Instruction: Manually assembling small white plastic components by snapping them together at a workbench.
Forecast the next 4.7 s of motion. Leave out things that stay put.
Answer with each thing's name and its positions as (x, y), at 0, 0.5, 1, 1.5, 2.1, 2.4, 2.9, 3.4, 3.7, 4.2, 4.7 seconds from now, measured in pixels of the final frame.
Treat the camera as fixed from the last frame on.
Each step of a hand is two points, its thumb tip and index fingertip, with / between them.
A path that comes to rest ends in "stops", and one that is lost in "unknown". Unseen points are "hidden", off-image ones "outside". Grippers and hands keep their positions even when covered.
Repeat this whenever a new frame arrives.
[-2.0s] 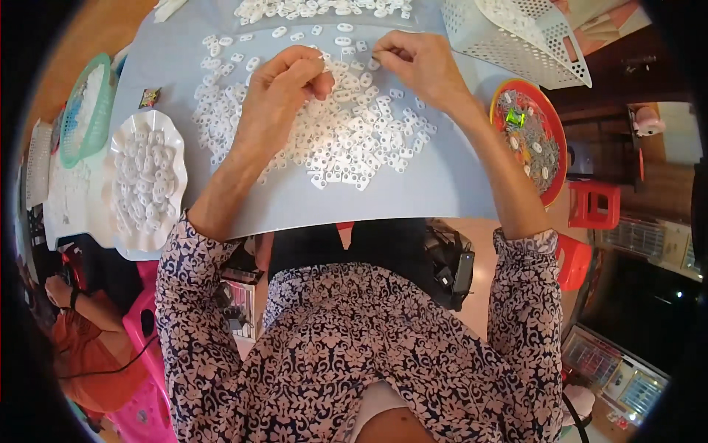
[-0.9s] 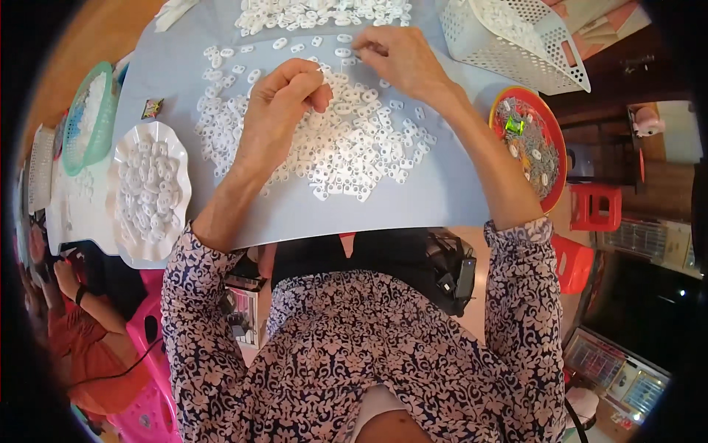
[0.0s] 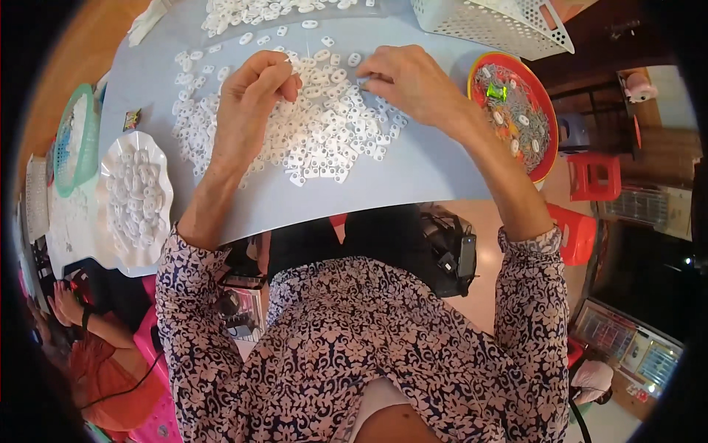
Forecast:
white plastic base piece: (290, 60) (290, 65) (294, 65) (296, 68) (299, 67) (296, 69) (301, 69) (302, 72) (304, 73) (319, 80) (320, 82)
left hand: (280, 68)/(290, 70) (284, 72)/(294, 73) (287, 73)/(297, 75) (290, 74)/(299, 75) (293, 76)/(304, 80) (290, 77)/(302, 82) (295, 77)/(304, 82) (296, 79)/(306, 85) (297, 80)/(307, 86) (307, 84)/(317, 87) (313, 85)/(323, 86)
right hand: (369, 80)/(364, 70) (421, 65)/(417, 62) (413, 64)/(416, 62) (423, 73)/(421, 71) (427, 47)/(426, 39) (431, 68)/(429, 67) (423, 95)/(425, 95) (410, 91)/(414, 93) (406, 91)/(412, 92) (359, 85)/(351, 74) (334, 76)/(328, 61)

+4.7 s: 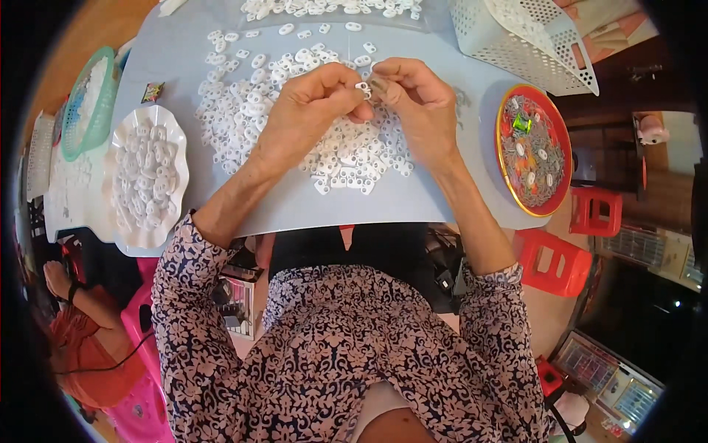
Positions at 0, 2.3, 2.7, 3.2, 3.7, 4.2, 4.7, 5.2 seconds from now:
white plastic base piece: (363, 89) (366, 90) (414, 60) (396, 67) (386, 76) (394, 73) (407, 69) (384, 77)
white oval plastic cover: hidden hidden hidden hidden (380, 57) (387, 65) (395, 67) (378, 55)
left hand: (356, 90)/(364, 94) (361, 94)/(367, 102) (340, 59)/(345, 58) (351, 62)/(352, 53) (369, 52)/(374, 55) (378, 71)/(384, 65) (389, 80)/(394, 67) (374, 49)/(383, 48)
right hand: (377, 86)/(374, 69) (374, 86)/(375, 90) (414, 62)/(408, 64) (402, 69)/(399, 67) (394, 78)/(387, 64) (403, 74)/(398, 59) (414, 68)/(409, 57) (398, 75)/(396, 61)

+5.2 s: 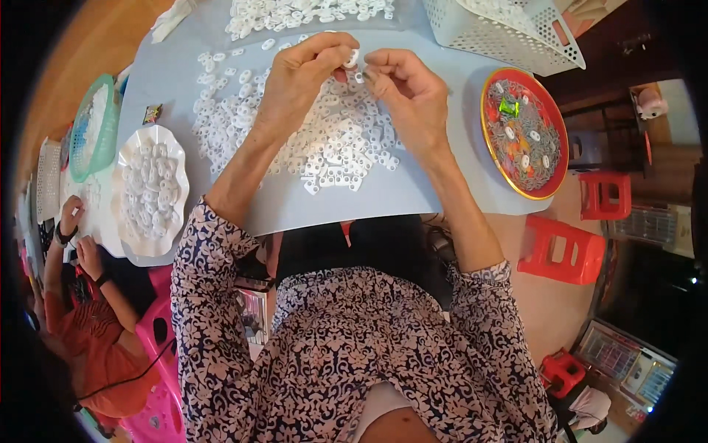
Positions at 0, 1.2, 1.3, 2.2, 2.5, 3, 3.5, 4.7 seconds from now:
white oval plastic cover: (352, 58) (362, 63) (363, 61) (363, 65) (364, 67) (366, 76) (369, 82) hidden
left hand: (347, 53)/(357, 50) (355, 52)/(361, 58) (349, 48)/(362, 59) (347, 62)/(348, 81) (353, 66)/(348, 84) (352, 70)/(344, 86) (354, 75)/(347, 92) (353, 71)/(353, 85)
right hand: (373, 74)/(369, 61) (373, 77)/(373, 58) (376, 74)/(377, 57) (372, 77)/(373, 52) (361, 85)/(364, 58) (355, 91)/(367, 69) (359, 95)/(369, 78) (467, 10)/(462, 9)

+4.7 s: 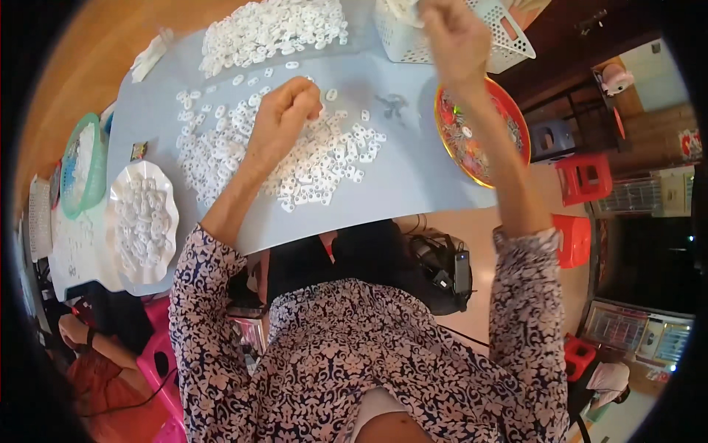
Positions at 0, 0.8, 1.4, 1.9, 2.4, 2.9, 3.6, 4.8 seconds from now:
white plastic base piece: (365, 115) (365, 115) (365, 115) (365, 115) (361, 112) (356, 108) (341, 115) (348, 123)
left hand: (312, 100)/(313, 112) (301, 85)/(310, 109) (313, 93)/(316, 115) (331, 106)/(331, 104) (357, 116)/(358, 111) (353, 115)/(353, 110) (336, 119)/(334, 118) (341, 123)/(345, 121)
right hand: (405, 27)/(401, 27) (385, 96)/(386, 95) (403, 117)/(403, 114) (393, 112)/(394, 106) (381, 95)/(377, 90) (401, 116)/(401, 115) (396, 124)/(396, 121) (357, 123)/(354, 111)

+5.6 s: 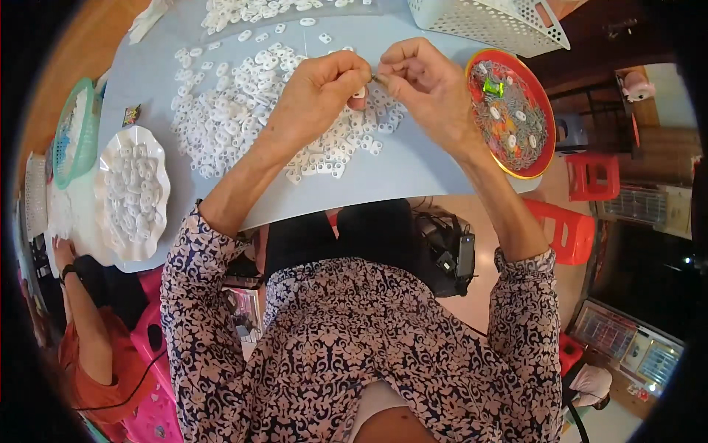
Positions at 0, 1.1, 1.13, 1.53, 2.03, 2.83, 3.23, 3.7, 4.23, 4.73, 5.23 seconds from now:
white plastic base piece: (358, 92) (340, 77) (341, 77) (353, 84) (360, 69) (366, 73) (366, 63) (370, 82) (369, 83) (373, 86) (373, 80)
left hand: (365, 74)/(371, 83) (330, 48)/(354, 65) (328, 46)/(354, 65) (327, 32)/(365, 56) (359, 76)/(369, 77) (353, 64)/(368, 80) (353, 64)/(367, 75) (370, 84)/(371, 105) stops
right hand: (383, 80)/(385, 63) (432, 84)/(429, 80) (430, 82)/(426, 77) (363, 87)/(356, 75) (373, 69)/(367, 67) (377, 74)/(374, 70) (380, 68)/(375, 63) (417, 44)/(415, 45) (435, 59)/(431, 57) (429, 61)/(426, 58) (419, 57)/(424, 53)

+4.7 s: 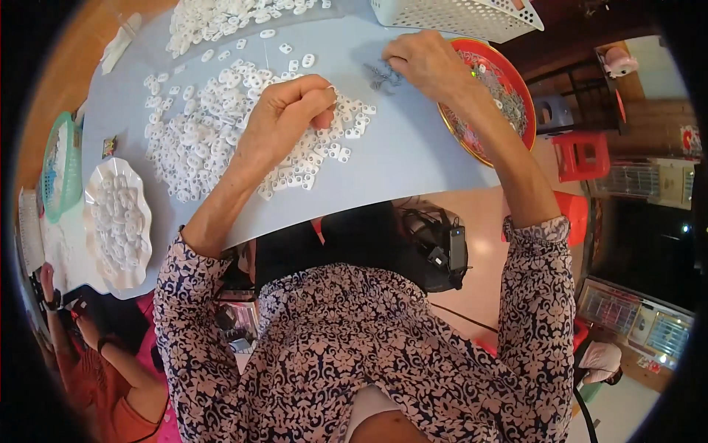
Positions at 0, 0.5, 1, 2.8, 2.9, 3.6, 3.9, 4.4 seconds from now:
white plastic base piece: (333, 92) (333, 86) (319, 79) (326, 80) (327, 81) (322, 85) (337, 67) (345, 60)
left hand: (328, 94)/(330, 115) (326, 90)/(330, 110) (314, 78)/(317, 100) (323, 92)/(323, 106) (324, 92)/(325, 105) (319, 88)/(323, 101) (303, 73)/(309, 85) (298, 56)/(292, 59)
right hand: (395, 58)/(392, 54) (385, 54)/(390, 50) (336, 79)/(329, 73) (335, 75)/(333, 82) (335, 75)/(333, 82) (331, 79)/(328, 82) (335, 73)/(333, 75) (350, 66)/(345, 63)

